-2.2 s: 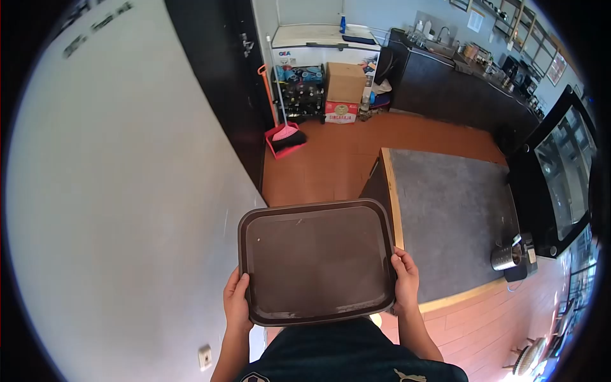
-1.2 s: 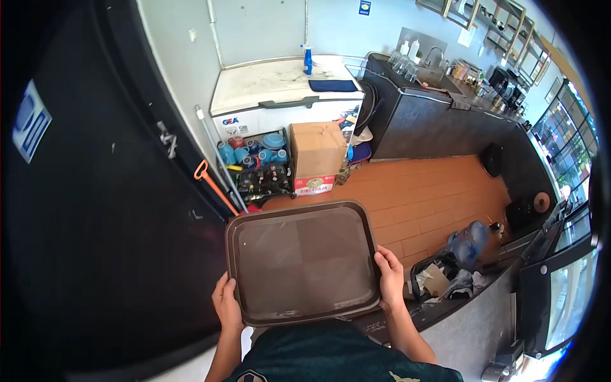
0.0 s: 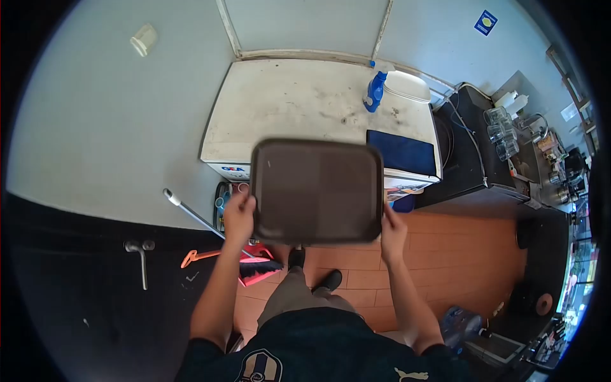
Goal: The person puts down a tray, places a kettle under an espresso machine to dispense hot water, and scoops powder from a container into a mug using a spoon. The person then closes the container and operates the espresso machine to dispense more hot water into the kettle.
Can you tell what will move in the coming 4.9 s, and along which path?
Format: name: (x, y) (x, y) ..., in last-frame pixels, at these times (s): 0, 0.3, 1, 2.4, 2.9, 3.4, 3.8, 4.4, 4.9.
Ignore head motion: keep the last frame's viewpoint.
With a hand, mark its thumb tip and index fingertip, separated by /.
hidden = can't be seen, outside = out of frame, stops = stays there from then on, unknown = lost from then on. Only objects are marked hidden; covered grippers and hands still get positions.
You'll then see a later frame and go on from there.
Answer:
brown plastic tray: (317, 191) (299, 126) (300, 124) hidden hidden hidden hidden hidden hidden
left hand: (252, 200)/(247, 190) (247, 133)/(242, 128) (250, 128)/(242, 124) (482, 272)/(478, 272) (531, 255)/(527, 257) (545, 260)/(543, 262) (553, 243)/(551, 244) (561, 233)/(559, 233) (561, 222)/(559, 222)
right hand: (384, 214)/(385, 203) (358, 145)/(360, 136) (347, 145)/(350, 136) (488, 305)/(486, 301) (525, 291)/(524, 287) (545, 282)/(545, 278) (551, 267)/(553, 262) (561, 249)/(560, 248) (568, 215)/(567, 214)

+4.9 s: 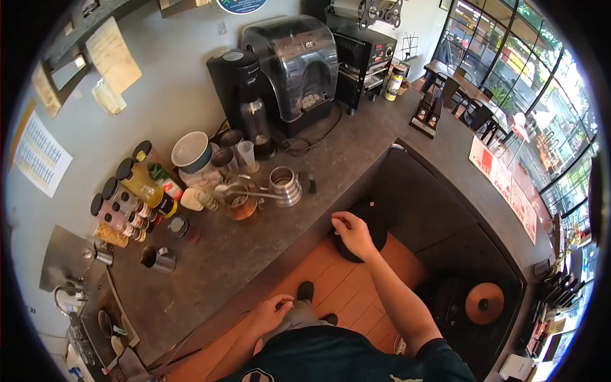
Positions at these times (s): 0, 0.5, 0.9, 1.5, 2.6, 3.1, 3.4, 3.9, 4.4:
steel gooseneck kettle: (284, 187) (283, 184) (301, 185) (404, 246) outside outside outside hidden hidden
left hand: (289, 304)/(291, 299) (289, 247)/(292, 246) (296, 243)/(299, 242) (376, 226)/(379, 220) outside outside stops
right hand: (334, 220)/(333, 216) (302, 184)/(304, 173) (323, 191)/(327, 181) (416, 275)/(425, 267) outside unknown

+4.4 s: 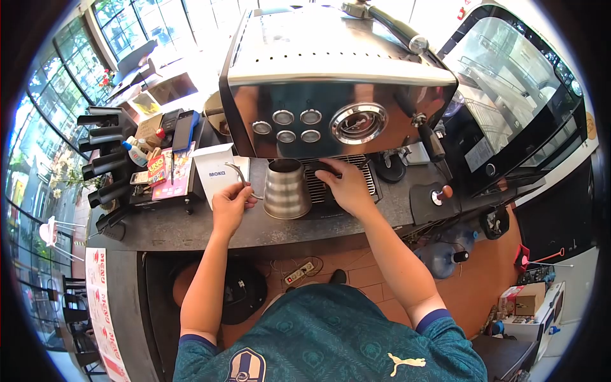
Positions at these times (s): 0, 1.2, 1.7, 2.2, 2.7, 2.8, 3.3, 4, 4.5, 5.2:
steel gooseneck kettle: (286, 189) (287, 178) (289, 178) (281, 178) stops
left hand: (249, 188)/(250, 186) (252, 177)/(253, 174) (254, 175)/(255, 172) (241, 185)/(238, 179) (258, 131)/(212, 80) (262, 126)/(219, 72) (262, 128)/(223, 68) stops
right hand: (317, 173)/(322, 159) (318, 166)/(321, 160) (320, 163)/(324, 162) (318, 168)/(324, 161) (340, 177)/(339, 170) (343, 178)/(341, 172) (338, 167)/(341, 146) (326, 159)/(305, 122) (328, 161)/(314, 122) (336, 159)/(328, 124)

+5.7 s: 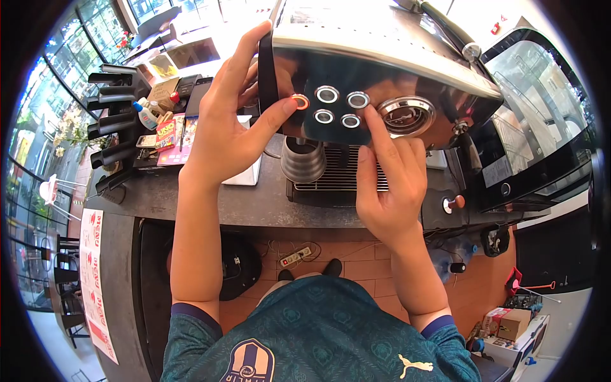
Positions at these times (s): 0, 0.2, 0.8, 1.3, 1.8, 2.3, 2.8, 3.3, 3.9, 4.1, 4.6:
left hand: (297, 103)/(271, 27) (298, 102)/(269, 27) (297, 103)/(268, 28) (298, 106)/(269, 29) (295, 103)/(262, 23) (272, 109)/(229, 58) (266, 154)/(259, 144) (262, 147)/(261, 142) (263, 147)/(262, 143) (259, 159)/(257, 153) (253, 284)/(257, 286)
right hand: (369, 149)/(369, 109) (369, 149)/(369, 111) (366, 154)/(362, 113) (364, 149)/(355, 104) (364, 147)/(354, 104) (373, 171)/(370, 147) (346, 165)/(352, 147) (347, 157)/(350, 146) (348, 156)/(352, 146) (353, 165)/(356, 155) (325, 235)/(320, 229)

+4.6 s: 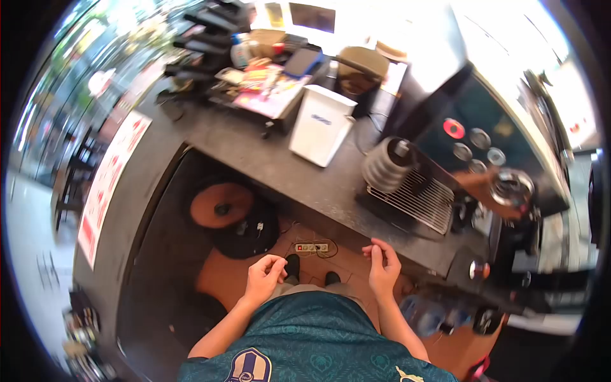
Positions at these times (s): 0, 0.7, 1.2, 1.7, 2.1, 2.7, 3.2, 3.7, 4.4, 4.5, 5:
left hand: (282, 261)/(285, 264) outside outside outside outside outside outside outside outside outside outside
right hand: (375, 247)/(372, 239) (269, 337)/(263, 335) outside outside outside outside outside outside outside outside outside

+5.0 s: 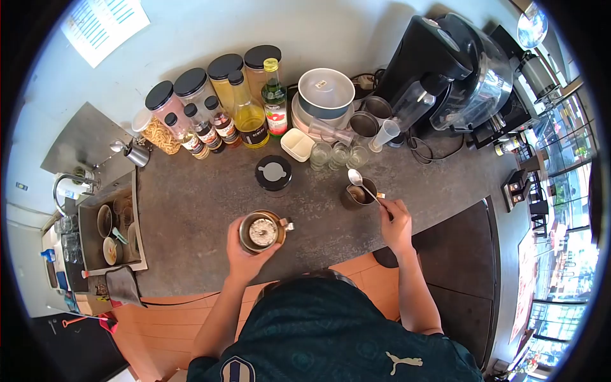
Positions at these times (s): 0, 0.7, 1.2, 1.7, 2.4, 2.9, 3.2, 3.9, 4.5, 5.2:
long metal spoon: (368, 191) (366, 191) (371, 197) (371, 197) (371, 197) (371, 197) (371, 197) (372, 196) (351, 222) (275, 288)
metal drip coffee filter cup: (261, 231) (284, 238) stops
steel pitcher mug: (271, 229) (292, 234) stops
clear container of brown powder: (274, 176) (274, 176) (274, 176) (264, 184) (259, 180) (225, 211) (223, 230) (230, 247) (244, 258) (260, 262)
round black lid: (273, 172) (273, 172) (273, 172) (261, 176) (273, 163) (353, 248) (348, 235) stops
left hand: (276, 244)/(247, 216) (301, 254)/(266, 223) (298, 258)/(265, 219) (284, 199)/(257, 165) (273, 196)/(245, 163) (249, 225)/(209, 196) (249, 241)/(205, 215) (261, 258)/(210, 230) (272, 270)/(217, 238) (274, 269)/(231, 240)
right hand: (384, 207)/(381, 199) (381, 206)/(380, 195) (316, 191)/(317, 166) (266, 194)/(258, 161) (275, 187)/(259, 142) (342, 261)/(367, 248) (340, 250)/(361, 239) (397, 213)/(388, 207) (412, 221)/(399, 218) (325, 285)/(319, 280)

